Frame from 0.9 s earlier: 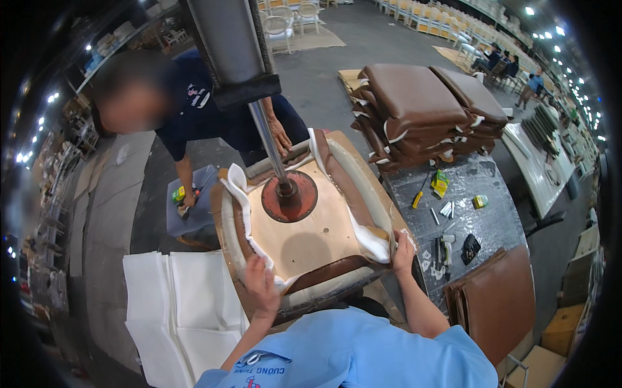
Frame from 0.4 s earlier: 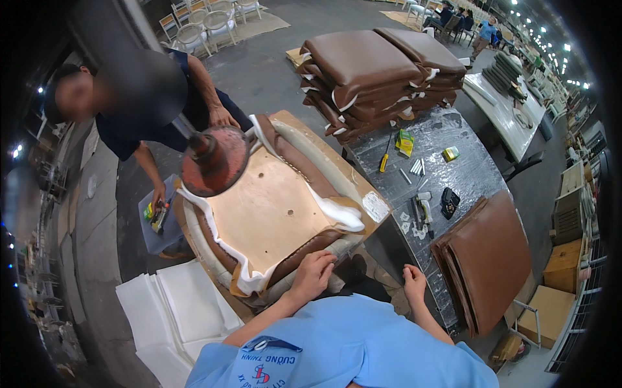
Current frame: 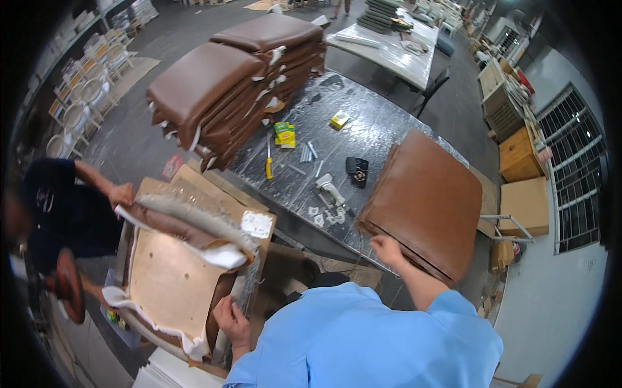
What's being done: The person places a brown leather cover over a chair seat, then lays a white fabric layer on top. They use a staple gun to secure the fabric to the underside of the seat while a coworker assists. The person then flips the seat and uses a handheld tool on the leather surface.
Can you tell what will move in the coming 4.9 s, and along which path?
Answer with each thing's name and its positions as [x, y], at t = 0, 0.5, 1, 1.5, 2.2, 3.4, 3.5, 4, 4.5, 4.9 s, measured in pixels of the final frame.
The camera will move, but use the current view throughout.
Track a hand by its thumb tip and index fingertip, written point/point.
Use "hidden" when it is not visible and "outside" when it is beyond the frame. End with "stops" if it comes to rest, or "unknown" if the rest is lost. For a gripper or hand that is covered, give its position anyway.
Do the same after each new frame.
black waist pouch with strap: hidden hidden hidden hidden hidden hidden hidden hidden [393, 240] [412, 339]
left hand: [233, 305]/[229, 296] [230, 306]/[221, 300] [235, 303]/[221, 300] [239, 299]/[222, 291] [295, 284]/[293, 285] unknown
right hand: [367, 243]/[367, 240] [388, 190]/[386, 183] [387, 186]/[388, 183] [387, 182]/[390, 181] [311, 271]/[309, 272] [300, 292]/[303, 289] [297, 289]/[301, 286] [294, 291]/[297, 289] [403, 228]/[389, 233] [533, 262]/[528, 251]

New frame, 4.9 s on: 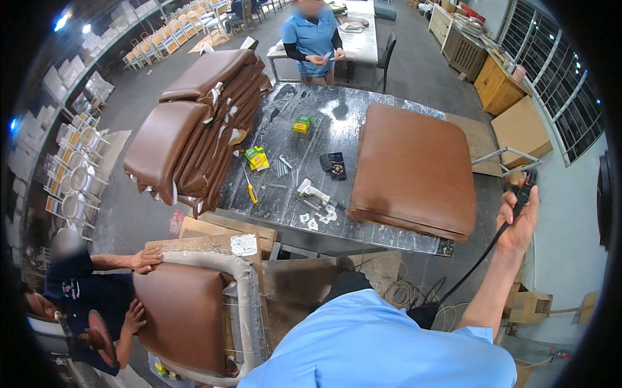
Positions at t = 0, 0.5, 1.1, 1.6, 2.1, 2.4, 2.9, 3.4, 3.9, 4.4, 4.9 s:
black waist pouch with strap: [425, 313] [429, 213] [413, 165] [418, 195] [432, 197] [431, 191] [423, 196] [418, 195] [427, 191] [418, 194] [417, 194]
right hand: [534, 187]/[523, 177] [497, 82]/[484, 78] [463, 85]/[458, 83] [508, 169]/[503, 176] [458, 209]/[461, 209] [448, 200]/[451, 194] [442, 198]/[445, 196] [444, 206]/[447, 203] [437, 199]/[437, 200] [430, 190]/[429, 186] [427, 189]/[430, 182]

